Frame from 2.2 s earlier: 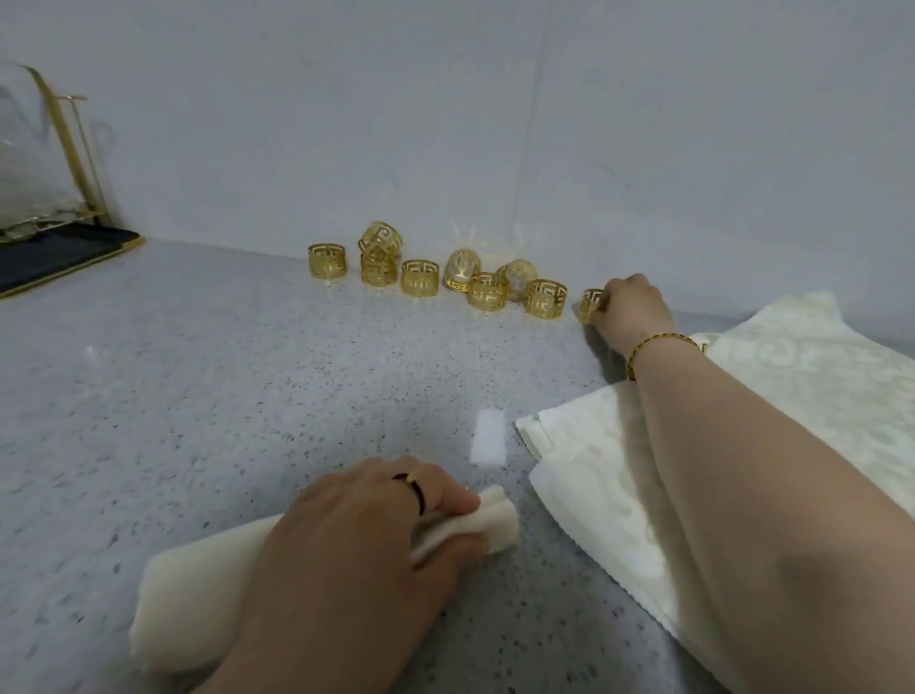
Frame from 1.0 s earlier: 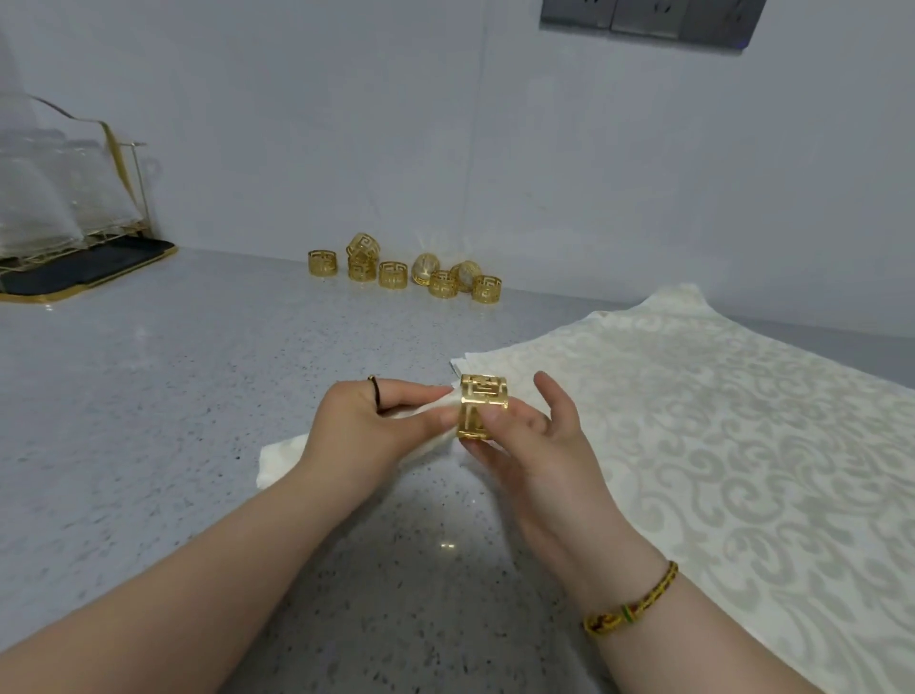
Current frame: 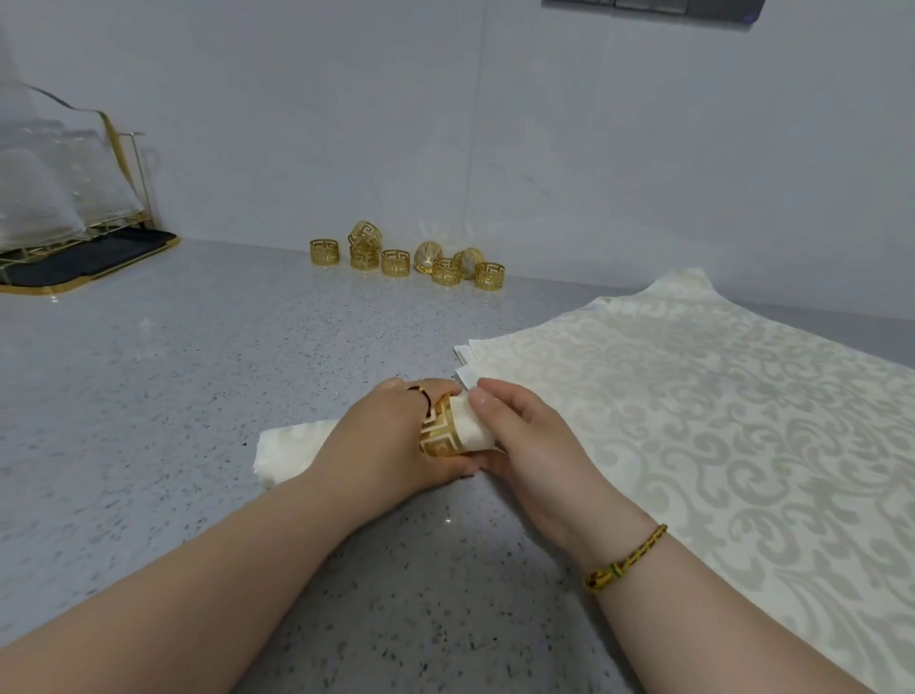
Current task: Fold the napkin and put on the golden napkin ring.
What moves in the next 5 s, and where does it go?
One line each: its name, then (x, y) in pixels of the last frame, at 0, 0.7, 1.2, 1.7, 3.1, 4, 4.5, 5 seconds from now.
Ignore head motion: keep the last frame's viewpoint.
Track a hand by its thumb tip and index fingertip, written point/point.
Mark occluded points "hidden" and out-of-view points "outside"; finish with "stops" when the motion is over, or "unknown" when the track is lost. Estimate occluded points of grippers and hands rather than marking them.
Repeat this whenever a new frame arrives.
rolled cream napkin: (386, 436) (428, 429) (404, 438) (410, 444) (73, 416) outside outside outside
golden napkin ring: (439, 428) (397, 431) (406, 437) (420, 441) (137, 414) outside outside outside
left hand: (489, 453)/(478, 372) (441, 457)/(441, 393) (408, 492)/(418, 351) (389, 485)/(384, 444) (184, 428)/(140, 373) outside outside outside
right hand: (458, 396)/(456, 383) (495, 395)/(497, 410) (432, 458)/(428, 376) (429, 486)/(421, 408) (335, 392)/(338, 344) (177, 391)/(186, 352) (147, 388)/(169, 354) (155, 390)/(172, 357)

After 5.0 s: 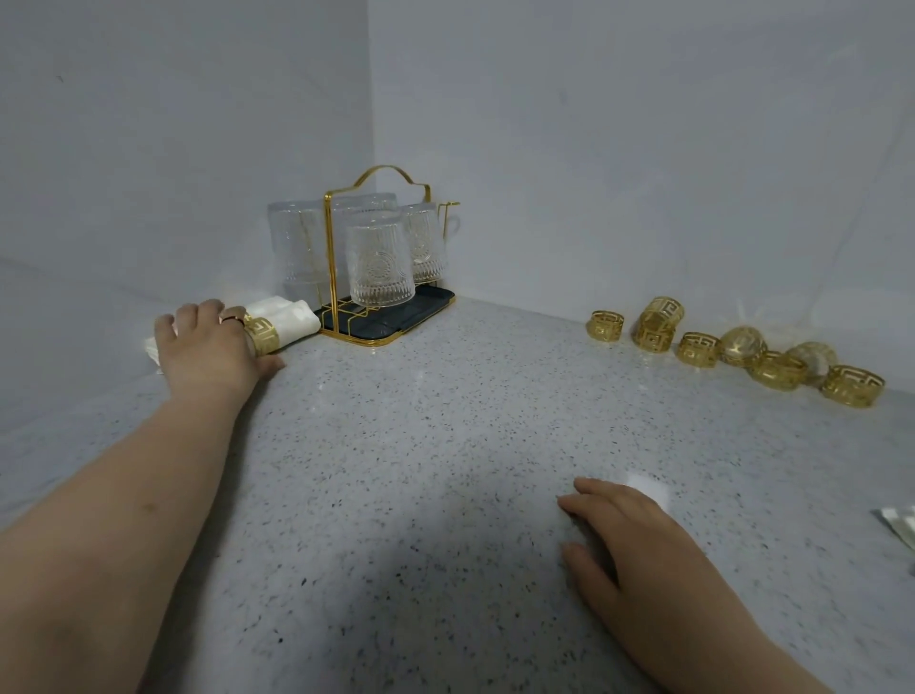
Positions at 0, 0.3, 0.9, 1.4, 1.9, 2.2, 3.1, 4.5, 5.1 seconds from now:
rolled cream napkin: (257, 335) (306, 334) stops
cream patterned napkin: (902, 524) (902, 524) (902, 524) (902, 524) outside outside outside outside outside
left hand: (281, 354)/(233, 310) (331, 361)/(299, 328) (797, 675)/(737, 587) (794, 672)/(745, 597) outside outside unknown
right hand: (571, 531)/(531, 460) (551, 519)/(543, 464) outside outside outside outside unknown

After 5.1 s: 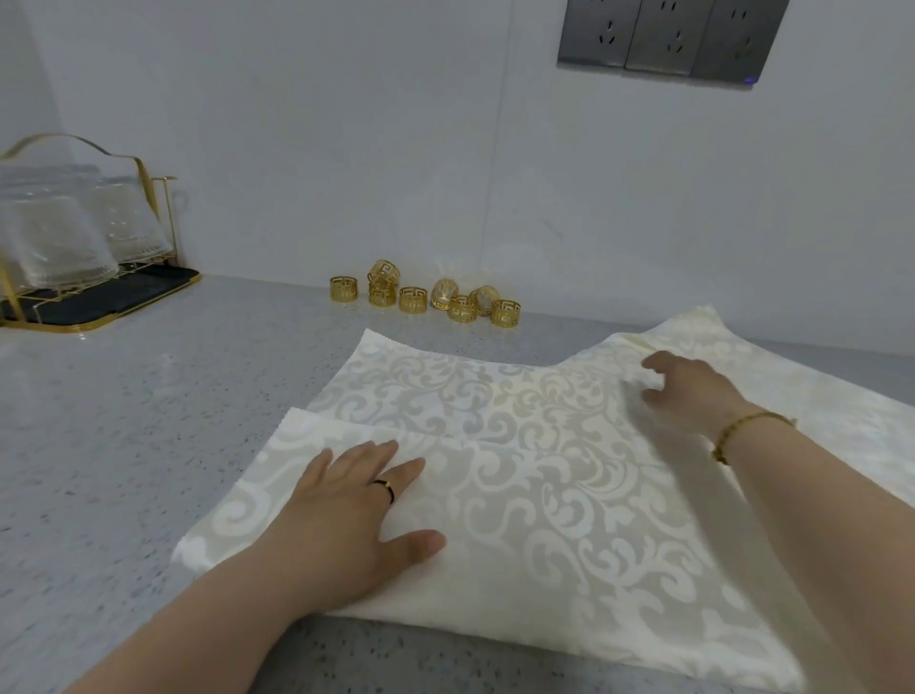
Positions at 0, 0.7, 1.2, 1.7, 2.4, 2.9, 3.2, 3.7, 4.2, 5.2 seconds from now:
cream patterned napkin: (515, 494) (501, 489) (535, 520) (555, 541) (553, 561) (545, 550) (548, 548) (522, 541) (522, 541) (526, 531)
left hand: (430, 552)/(429, 439) (413, 567)/(427, 440) (432, 499)/(384, 380) (361, 564)/(382, 567) (336, 538)/(361, 539) (374, 612)/(330, 577) (441, 447)/(440, 393) (475, 477)/(450, 427) (330, 470)/(297, 424) (305, 451)/(292, 446)
right hand: (643, 387)/(641, 357) (641, 343)/(635, 345) (685, 476)/(675, 475) (764, 645)/(764, 650) (686, 589)/(695, 621) (455, 629)/(438, 586) (469, 668)/(430, 613) (536, 511)/(563, 455) (657, 505)/(674, 448) (437, 623)/(417, 619)

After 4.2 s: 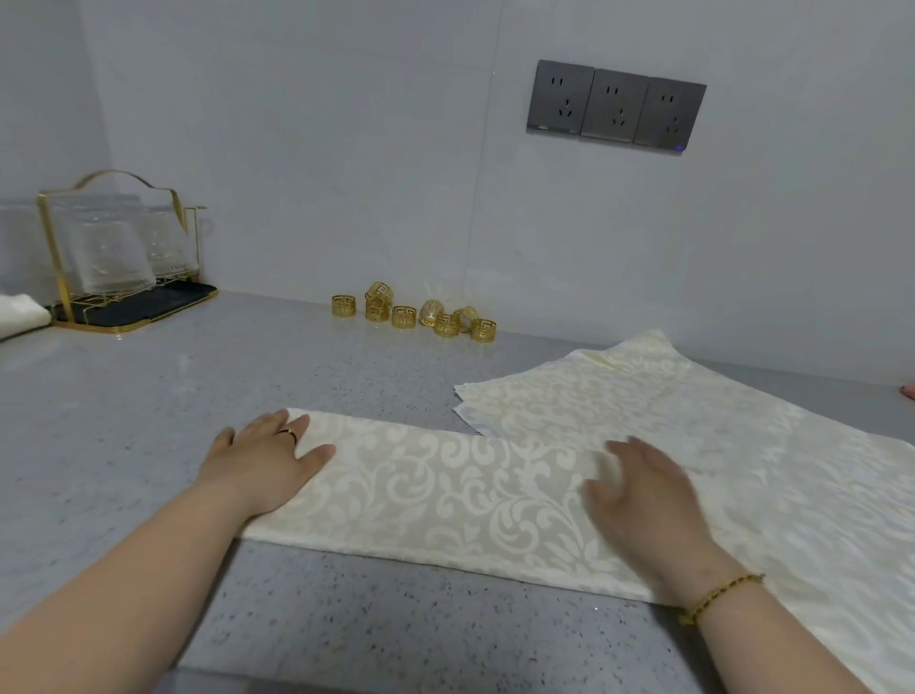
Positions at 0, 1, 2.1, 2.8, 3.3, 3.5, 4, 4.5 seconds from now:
cream patterned napkin: (479, 501) (482, 491) (409, 507) (510, 490) (506, 522) (503, 519) (493, 513) (493, 519)
left hand: (330, 438)/(304, 405) (310, 426)/(300, 423) (146, 358)/(153, 369) (522, 528)/(511, 461) (482, 497)/(472, 451) (456, 403)/(463, 396) (445, 418)/(412, 435) (498, 546)/(491, 454)
right hand: (580, 466)/(598, 428) (407, 536)/(393, 535) (251, 436)/(242, 433) (569, 435)/(570, 450) (602, 492)/(598, 496) (599, 488)/(595, 498) (593, 493)/(623, 511) (586, 499)/(595, 469)

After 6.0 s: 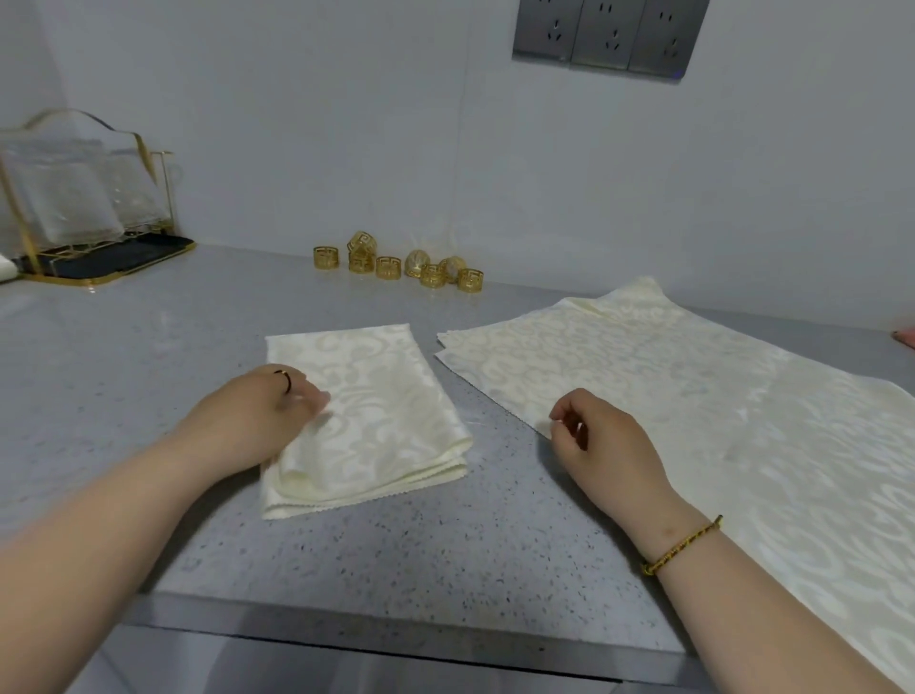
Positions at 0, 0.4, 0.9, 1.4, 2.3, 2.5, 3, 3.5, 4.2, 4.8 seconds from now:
cream patterned napkin: (365, 415) (344, 412) (351, 403) (368, 395) (381, 394) (380, 392) (382, 389) (383, 381) (380, 396) (378, 393)
left hand: (323, 385)/(328, 385) (292, 429)/(289, 416) (320, 445)/(342, 444) (296, 474)/(320, 471) (307, 416)/(322, 391) (309, 411)/(315, 382) (323, 437)/(321, 437) (312, 417)/(317, 414) (313, 387)/(301, 374) (326, 439)/(321, 392)
right hand: (547, 419)/(543, 422) (427, 490)/(408, 462) (442, 429)/(418, 441) (458, 437)/(431, 436) (442, 409)/(445, 397) (440, 402)/(449, 371) (442, 447)/(427, 399) (461, 414)/(443, 410) (445, 385)/(455, 373) (439, 425)/(434, 377)

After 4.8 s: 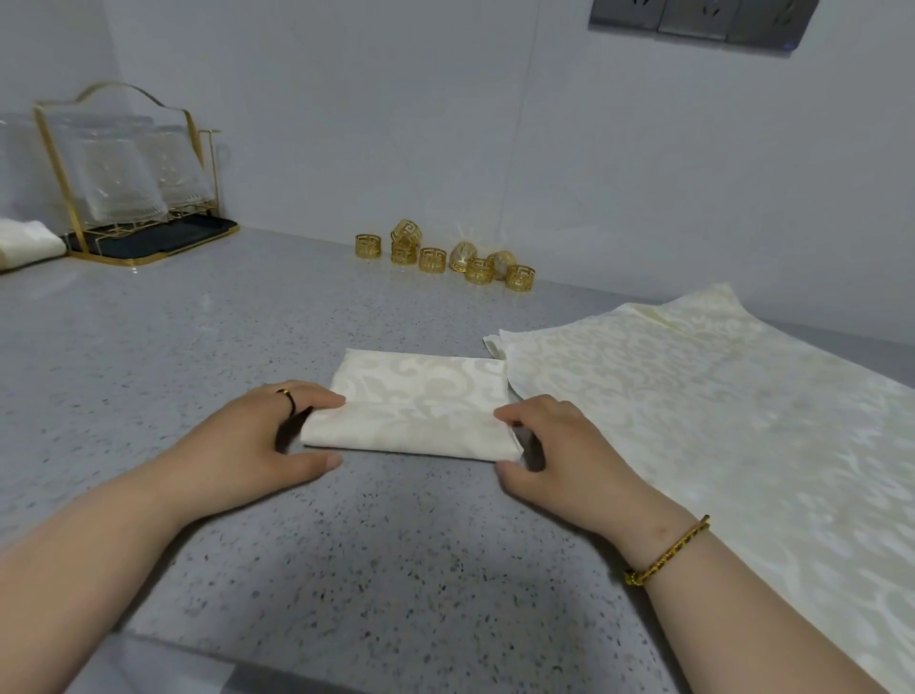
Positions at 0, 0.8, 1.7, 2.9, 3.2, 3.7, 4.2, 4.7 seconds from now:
cream patterned napkin: (419, 409) (424, 435) (425, 440) (437, 451) (434, 445) (431, 445) (366, 381) (352, 372)
left hand: (358, 458)/(355, 406) (355, 397)/(358, 389) (363, 424)/(375, 394) (471, 474)/(473, 447) (511, 466)/(468, 457) (516, 455)/(513, 409) (442, 351)/(441, 332) (437, 339)/(429, 330)
right hand: (486, 450)/(483, 392) (503, 421)/(539, 454) (482, 407)/(484, 427) (499, 457)/(496, 454) (496, 451)/(499, 420) (498, 431)/(508, 414) (516, 402)/(521, 421) (519, 285)/(519, 269)

